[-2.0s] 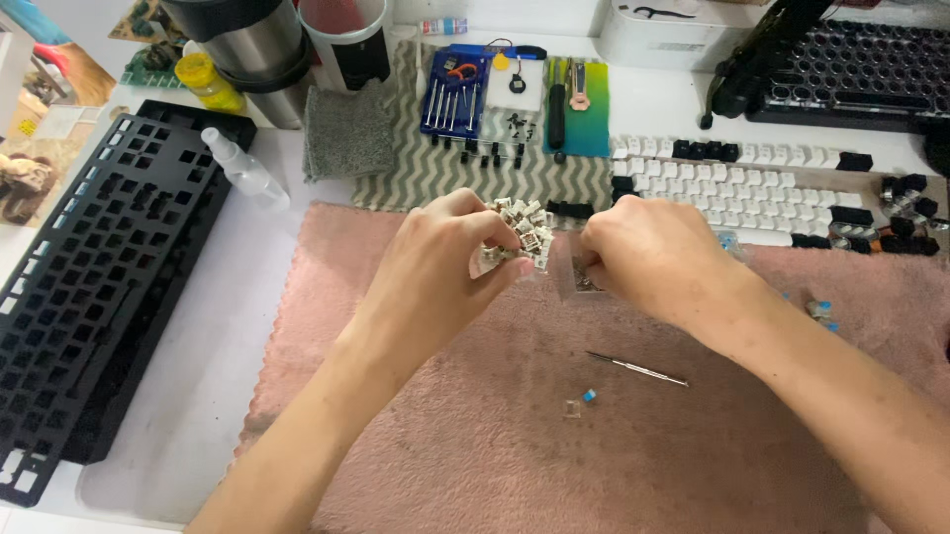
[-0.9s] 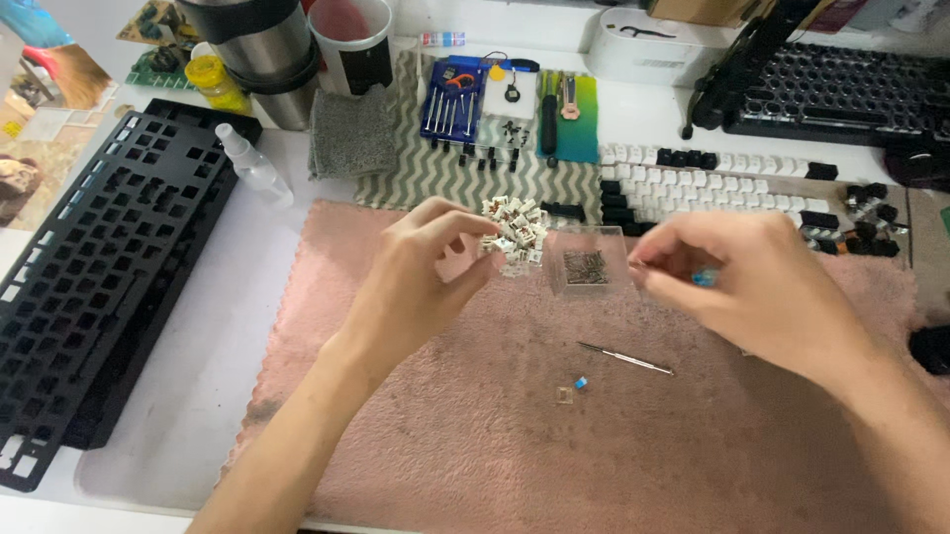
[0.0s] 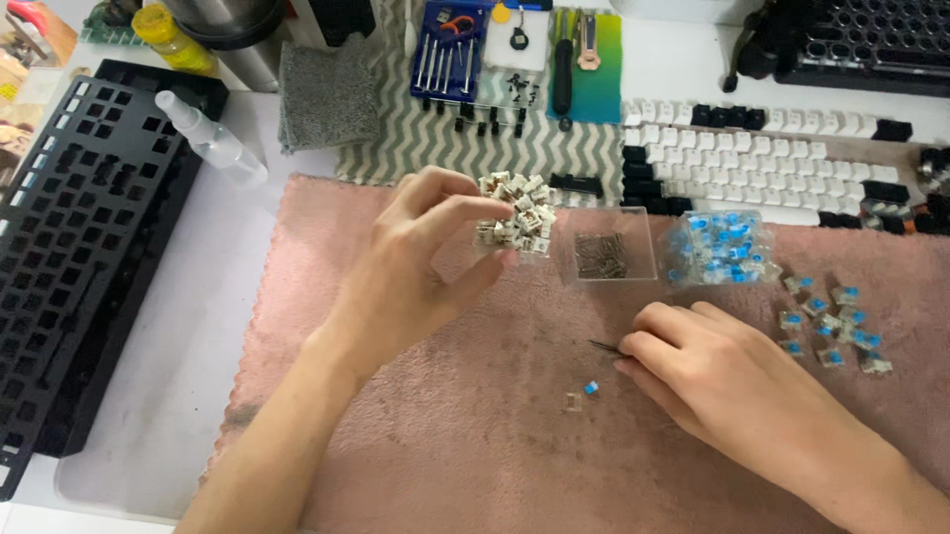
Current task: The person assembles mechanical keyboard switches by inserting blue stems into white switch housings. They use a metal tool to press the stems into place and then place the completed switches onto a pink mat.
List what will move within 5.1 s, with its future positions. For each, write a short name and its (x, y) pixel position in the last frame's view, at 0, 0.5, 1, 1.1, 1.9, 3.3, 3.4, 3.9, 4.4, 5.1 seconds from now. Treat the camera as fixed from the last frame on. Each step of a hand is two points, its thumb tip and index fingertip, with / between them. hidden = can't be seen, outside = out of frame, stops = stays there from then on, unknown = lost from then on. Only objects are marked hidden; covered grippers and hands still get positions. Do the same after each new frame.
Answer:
white switch bottom housing: hidden (490, 238) (583, 332) (594, 336) (605, 377) (585, 323) (582, 319) (588, 333) (592, 338) (586, 328)
small metal screwdriver: (609, 350) (609, 350) (609, 350) (609, 350) (609, 350) (632, 360) (653, 363) (671, 360) (673, 364) (661, 375)
left hand: (507, 260)/(509, 216) (506, 252)/(502, 235) (586, 362)/(580, 322) (592, 370)/(591, 328) (602, 397)/(602, 358) (587, 354)/(589, 316) (580, 347)/(584, 312) (585, 361)/(588, 329) (592, 367)/(586, 343) (575, 361)/(594, 355)
right hand: (625, 371)/(634, 363) (619, 356)/(615, 343) (604, 382)/(587, 352) (620, 375)/(610, 342) (628, 396)/(620, 371) (645, 379)/(638, 370) (647, 381)/(643, 367) (654, 371)/(636, 346) (654, 375)/(640, 347) (627, 369)/(617, 361)

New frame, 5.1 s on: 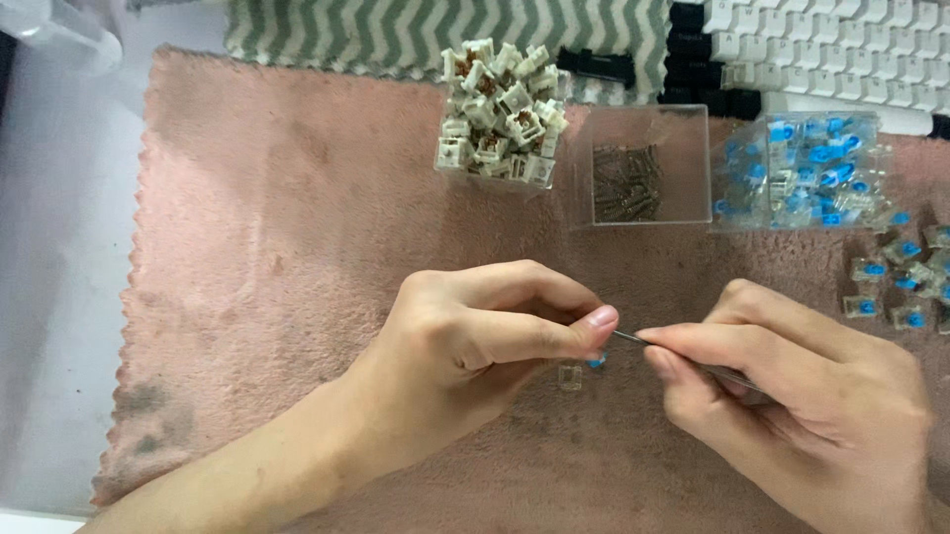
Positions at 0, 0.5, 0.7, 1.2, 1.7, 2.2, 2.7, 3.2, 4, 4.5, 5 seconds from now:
white switch bottom housing: (607, 310) (601, 296) (603, 305) (600, 295) (595, 286) (621, 328) (620, 326) (616, 314) (611, 305) (629, 332) (625, 337)
blue switch stem: (595, 360) (595, 360) (595, 360) (595, 360) (595, 360) (595, 360) (595, 360) (595, 360) (688, 333) (673, 326) (637, 334)
small metal screwdriver: (710, 369) (718, 327) (673, 333) (674, 341) (676, 352) stops
tiny metal spring: hidden hidden hidden hidden (659, 310) (649, 335) (632, 326) (618, 314) (616, 305) (644, 332) hidden
left hand: (583, 345)/(613, 342) (603, 337)/(616, 281) (599, 342)/(616, 292) (590, 329)/(622, 276) (580, 278)/(614, 288) (605, 341)/(645, 309) (605, 358)/(634, 304) (601, 352)/(621, 305) (597, 337)/(623, 285) (619, 359)/(644, 317) (627, 369)/(649, 325)
right hand: (652, 346)/(640, 336) (684, 334)/(677, 315) (654, 346)/(653, 309) (623, 311)/(612, 289) (688, 327)/(672, 310) (658, 357)/(706, 336) (654, 361)/(652, 336) (672, 334)/(687, 302) (701, 367)/(730, 337) (707, 348)/(747, 327) (674, 366)/(695, 338)

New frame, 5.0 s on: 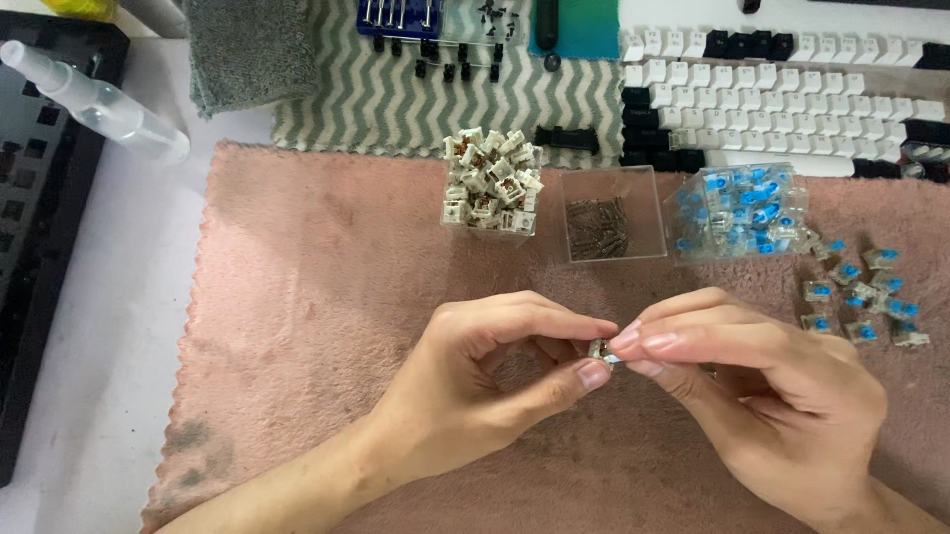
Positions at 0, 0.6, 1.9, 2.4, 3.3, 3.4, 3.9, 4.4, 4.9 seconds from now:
white switch bottom housing: (598, 352) (594, 350) (611, 380) (619, 378) (581, 351) (577, 348) (562, 337) (530, 305) (553, 331)
blue switch stem: (613, 353) (609, 349) (623, 385) (623, 386) (583, 353) (579, 350) (561, 336) (528, 305) (553, 330)
clear switch top housing: (565, 399) (565, 399) (565, 399) (565, 399) (565, 399) (565, 399) (565, 399) (595, 384) (627, 367)
left hand: (602, 378)/(616, 340) (602, 372)/(612, 341) (561, 423)/(594, 386) (589, 420)/(607, 377) (581, 351)/(586, 317) (576, 349)/(582, 316) (566, 343)/(571, 322) (530, 309)/(536, 294) (551, 333)/(559, 325)
right hand: (642, 375)/(653, 349) (628, 370)/(646, 350) (658, 409)/(691, 389) (648, 414)/(685, 388) (613, 362)/(627, 323) (612, 363)/(618, 323) (620, 375)/(636, 319) (556, 423)/(553, 393) (628, 401)/(673, 335)

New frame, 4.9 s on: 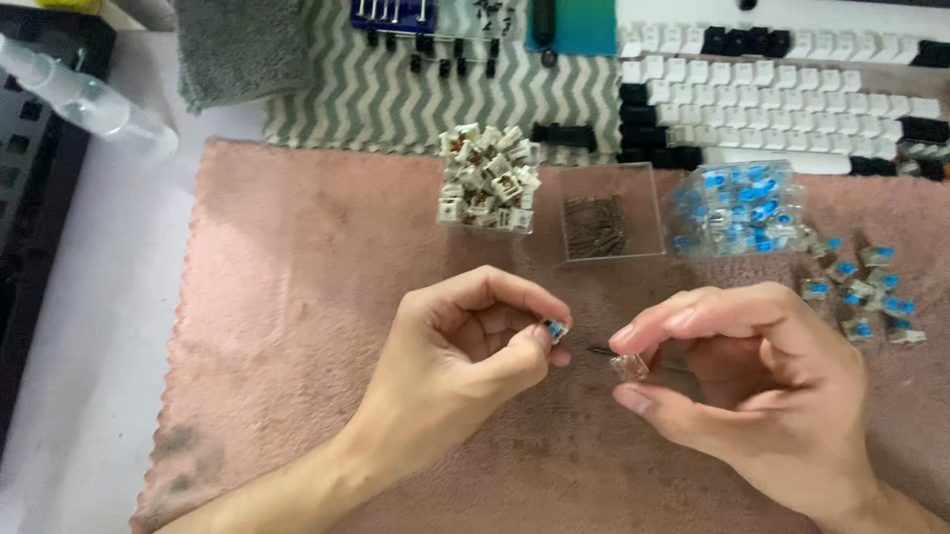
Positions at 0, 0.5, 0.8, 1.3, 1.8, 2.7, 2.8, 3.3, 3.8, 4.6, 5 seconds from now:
white switch bottom housing: (554, 331) (572, 341) (571, 343) (579, 336) (580, 335) (591, 344) (594, 346) (602, 352) (594, 353) stops
blue switch stem: (554, 329) (567, 342) (570, 346) (579, 339) (580, 338) (591, 345) (596, 348) (608, 349) stops
clear switch top housing: (628, 366) (648, 371) (643, 362) (638, 360) (635, 357) (640, 344) (636, 352) (614, 358) stops
left hand: (551, 332)/(560, 325) (566, 347)/(568, 330) (569, 351)/(571, 334) (574, 352)/(576, 328) (574, 351)/(576, 327) (584, 358)/(594, 331) (589, 364)/(598, 333) (592, 364)/(607, 331) (595, 369)/(605, 338) (589, 366)/(602, 349) (589, 368)/(603, 348)
right hand: (629, 400)/(675, 334) (628, 396)/(700, 334) (621, 383)/(690, 339) (613, 398)/(676, 333) (612, 385)/(681, 309) (634, 369)/(650, 344) (617, 381)/(649, 339) (611, 393)/(622, 359) (614, 376)/(619, 341) (615, 384)/(619, 349) (618, 387)/(626, 349)

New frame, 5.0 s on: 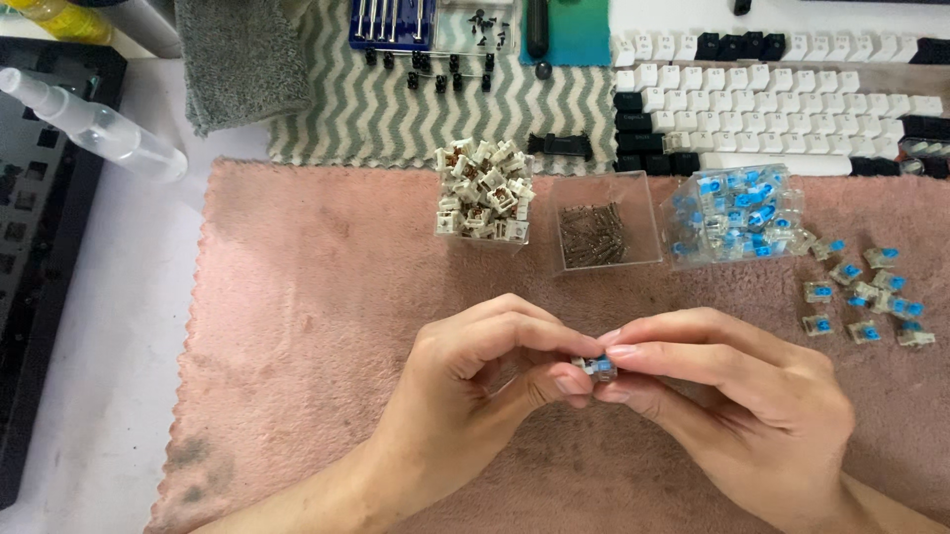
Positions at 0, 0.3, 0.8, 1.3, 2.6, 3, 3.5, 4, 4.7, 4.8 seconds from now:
left hand: (582, 378)/(596, 357) (579, 373)/(596, 350) (584, 394)/(582, 338) (586, 400)/(588, 354) (589, 399)/(593, 370) (588, 398)/(588, 360) (590, 392)/(583, 345) stops
right hand: (614, 395)/(620, 357) (607, 397)/(616, 363) (612, 402)/(620, 371) (617, 409)/(635, 372) (618, 413)/(635, 370) (616, 413)/(632, 374) (622, 399)/(643, 346) (622, 405)/(656, 360) (619, 407)/(647, 369) (619, 405)/(646, 368)

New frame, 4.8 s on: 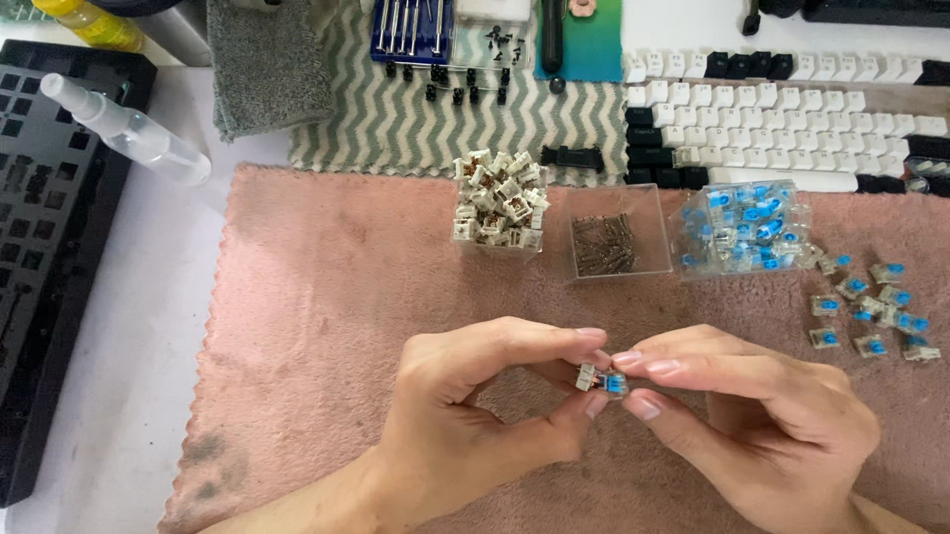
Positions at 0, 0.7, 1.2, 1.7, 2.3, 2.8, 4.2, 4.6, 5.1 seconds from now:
white switch bottom housing: (586, 377) (596, 379) (600, 386) (609, 389) (605, 389) (603, 395) (606, 408) stops
blue switch stem: (613, 383) (621, 380) (625, 388) (626, 390) (623, 390) (623, 395) (626, 409) (624, 416) (623, 418)
clear switch top housing: (617, 384) (622, 380) (625, 388) (625, 391) (618, 392) (619, 395) (622, 409) (621, 416) (620, 418)
left hand: (600, 400)/(599, 343) (600, 411)/(600, 342) (603, 419)/(596, 345) (607, 421)/(612, 378) (598, 416)/(595, 354) (600, 423)/(599, 364) (596, 425)/(602, 373) (595, 426)/(609, 387) (594, 416)/(611, 372)
right hand: (630, 411)/(658, 374) (634, 408)/(660, 361) (638, 412)/(654, 380) (633, 418)/(643, 381) (638, 414)/(638, 384) (635, 416)/(637, 387) (650, 431)/(636, 407) (643, 432)/(637, 410) (645, 429)/(630, 412)

